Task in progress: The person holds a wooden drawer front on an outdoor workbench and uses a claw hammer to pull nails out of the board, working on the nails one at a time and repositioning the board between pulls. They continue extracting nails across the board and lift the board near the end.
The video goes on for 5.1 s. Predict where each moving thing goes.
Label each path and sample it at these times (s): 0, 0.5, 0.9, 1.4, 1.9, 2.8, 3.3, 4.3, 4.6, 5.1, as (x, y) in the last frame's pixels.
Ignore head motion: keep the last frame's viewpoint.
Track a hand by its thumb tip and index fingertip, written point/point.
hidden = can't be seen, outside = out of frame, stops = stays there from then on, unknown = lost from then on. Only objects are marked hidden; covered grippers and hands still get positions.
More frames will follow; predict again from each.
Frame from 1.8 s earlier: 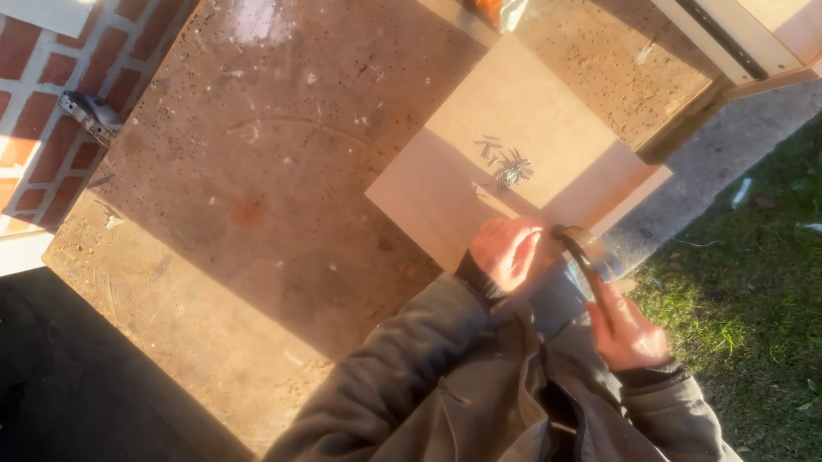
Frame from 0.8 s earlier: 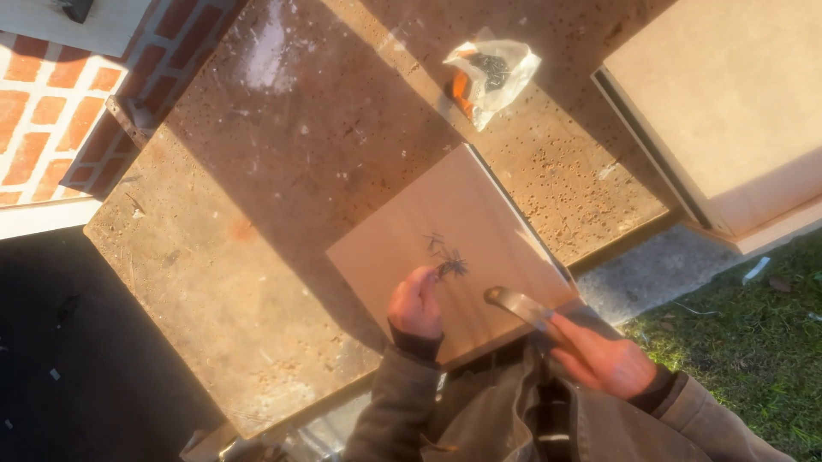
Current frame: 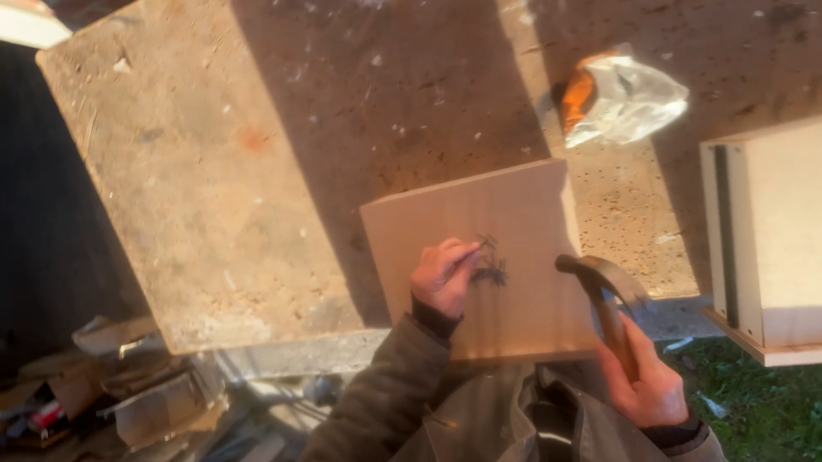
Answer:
claw hammer with wooden handle: (611, 321) (562, 262) (498, 278) (469, 287) (440, 276) (412, 278) (421, 272) (562, 237) (576, 230) (525, 294)
small metal nail: (482, 244) (350, 277) (293, 247) (312, 230) (307, 231) hidden hidden (304, 237) stops
left hand: (474, 256)/(472, 247) (383, 275)/(377, 269) (344, 246)/(337, 240) (361, 233)/(355, 225) (358, 233)/(351, 225) (354, 234)/(347, 227) (358, 234)/(351, 226) (372, 244)/(355, 231) (373, 244)/(358, 232) (382, 233)/(372, 211)
right hand: (598, 359)/(620, 318) (539, 329)/(549, 265) (497, 344)/(505, 320) (463, 345)/(472, 317) (447, 325)/(453, 286) (422, 318)/(423, 278) (431, 313)/(433, 277) (530, 270)/(547, 260) (545, 261)/(563, 241) (510, 257)/(509, 242)

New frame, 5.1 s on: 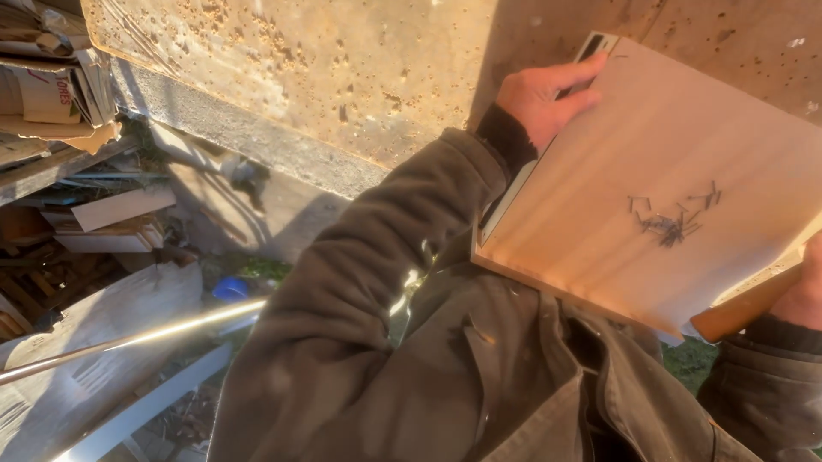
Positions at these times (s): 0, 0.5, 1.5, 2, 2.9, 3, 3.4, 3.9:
claw hammer with wooden handle: (764, 299) outside outside outside outside outside outside outside
upside-down wooden drawer: (655, 193) (648, 214) (655, 204) (648, 197) (643, 208) (641, 206) (640, 200) (586, 175)
left hand: (593, 103)/(599, 59) (583, 114)/(575, 78) (531, 72)/(504, 34) (543, 77)/(497, 35) (553, 91)/(495, 52) (551, 95)/(493, 55) (554, 91)/(503, 48) (554, 79)/(512, 38)
right hand: (784, 249)/(794, 230) outside outside outside (820, 263)/(804, 237) (820, 259)/(804, 228) outside/(808, 224) outside

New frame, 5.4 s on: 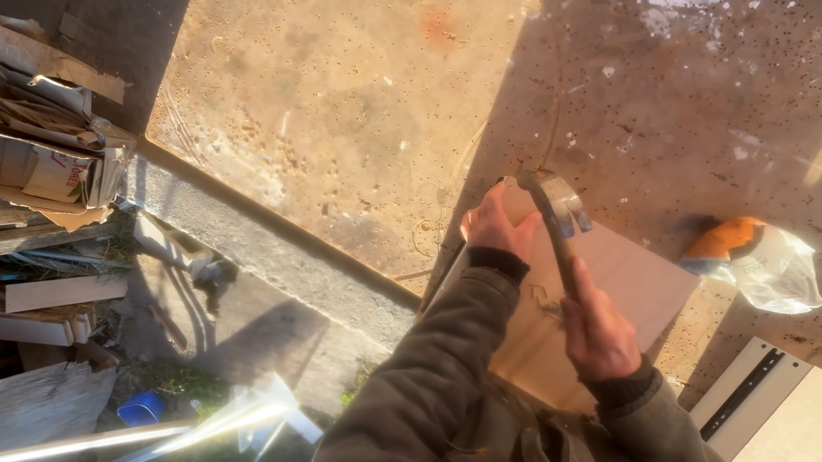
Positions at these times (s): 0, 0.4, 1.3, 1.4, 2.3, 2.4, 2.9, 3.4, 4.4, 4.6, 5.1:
claw hammer with wooden handle: (563, 246) (557, 252) (560, 253) (540, 245) (538, 243) (547, 245) (619, 302) (634, 329) (642, 339) (648, 350) (698, 390)
left hand: (539, 218)/(502, 182) (535, 219)/(501, 184) (540, 223)/(478, 177) (534, 219)/(476, 177) (537, 225)/(476, 182) (534, 221)/(477, 180) (528, 272)/(529, 258) (565, 283)/(572, 275) (612, 285)/(621, 283) (657, 277)/(670, 274) (671, 264)/(680, 259)
right hand: (568, 305)/(580, 262) (561, 306)/(576, 269) (554, 290)/(567, 252) (553, 290)/(565, 254) (543, 289)/(550, 247) (550, 294)/(558, 250) (611, 347)/(632, 307) (623, 372)/(648, 337) (631, 388)/(664, 355) (632, 402)/(666, 368) (673, 428)/(715, 407)

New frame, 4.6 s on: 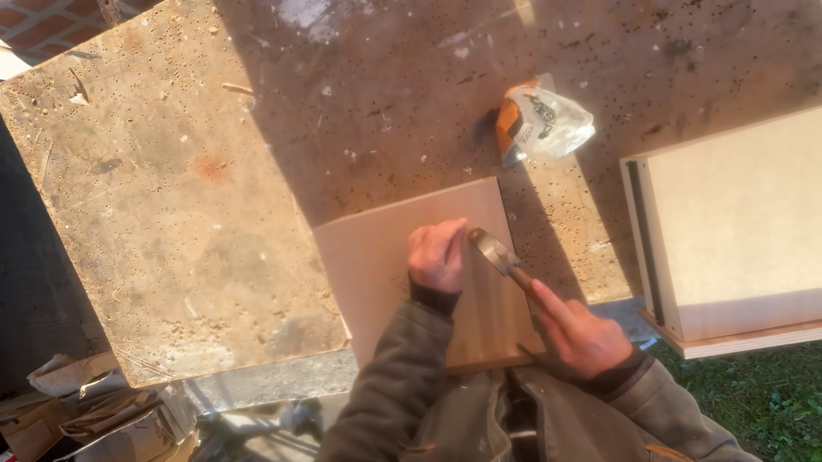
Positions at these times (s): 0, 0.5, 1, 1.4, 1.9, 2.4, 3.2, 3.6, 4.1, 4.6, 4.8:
claw hammer with wooden handle: (520, 277) (574, 280) (549, 254) (531, 245) (537, 254) (528, 241) (531, 237) (593, 263) (564, 295) stops
left hand: (460, 229)/(461, 223) (486, 198)/(486, 192) (486, 201)/(483, 195) (483, 201)/(482, 195) (484, 202)/(482, 198) (466, 203)/(468, 185) (462, 206)/(465, 183) (379, 218)/(378, 199) (419, 279)/(417, 273) (416, 259)/(414, 254) (429, 258)/(415, 251)
right hand: (543, 326)/(538, 282) (582, 324)/(589, 286) (558, 299)/(565, 257) (544, 293)/(547, 251) (547, 296)/(551, 256) (545, 289)/(550, 250) (545, 285)/(548, 248) (565, 287)/(579, 280) (540, 295)/(549, 272) (541, 301)/(549, 287) (540, 303)/(548, 291)

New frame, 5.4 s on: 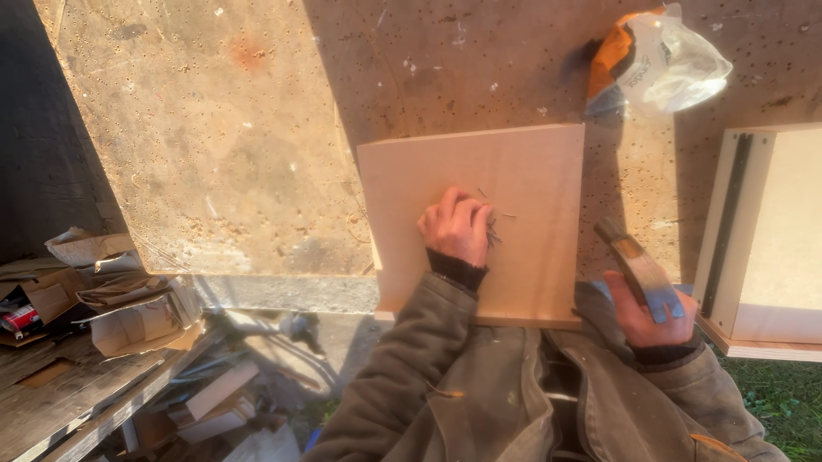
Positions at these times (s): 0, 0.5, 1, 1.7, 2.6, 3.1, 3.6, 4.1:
claw hammer with wooden handle: (642, 276) (637, 275) (641, 263) (645, 268) (607, 266) (610, 268) (608, 267) (612, 277)
left hand: (488, 209)/(479, 209) (466, 214)/(463, 212) (512, 229)/(515, 218) (557, 224)/(574, 216) (560, 221)/(567, 190) (562, 222)/(567, 192) (561, 221)/(566, 191) (559, 220)/(561, 189)
right hand: (609, 276)/(624, 261) (611, 274)/(625, 260) (617, 266)/(623, 258) (621, 271)/(629, 262) (598, 281)/(611, 257) (598, 281)/(610, 256) (597, 280)/(610, 251) (594, 284)/(605, 259)

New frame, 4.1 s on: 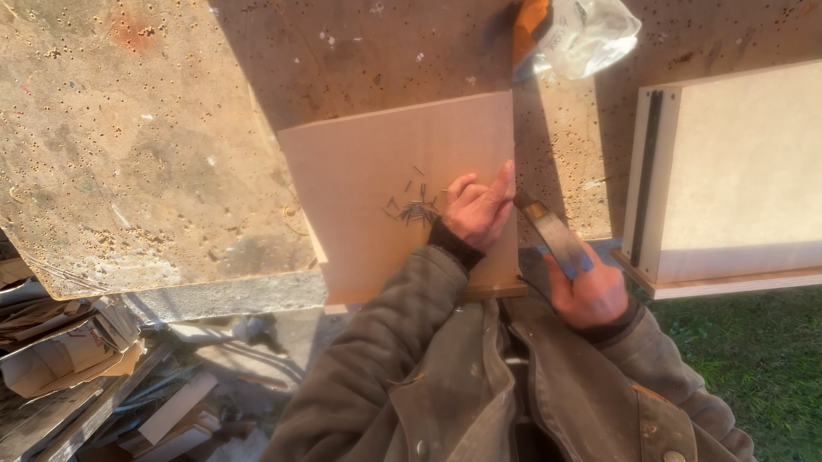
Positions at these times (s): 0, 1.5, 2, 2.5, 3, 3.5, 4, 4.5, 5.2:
claw hammer with wooden handle: (563, 248) (545, 239) (549, 249) (573, 233) (567, 248) (559, 241) (554, 248) (554, 249) (554, 225)
left hand: (508, 195)/(508, 164) (514, 218)/(498, 168) (515, 218)/(499, 168) (446, 224)/(430, 196) (427, 189)/(430, 180) (407, 186)/(412, 177) (428, 157)/(428, 146) (447, 134)/(447, 127) (437, 135)/(435, 133)
right hand: (547, 256)/(555, 230) (539, 248)/(544, 224) (537, 250)/(541, 232) (554, 239)/(557, 227) (553, 259)/(557, 230) (546, 260)/(548, 245) (546, 267)/(548, 247) (543, 270)/(546, 255) (538, 254)/(548, 210)

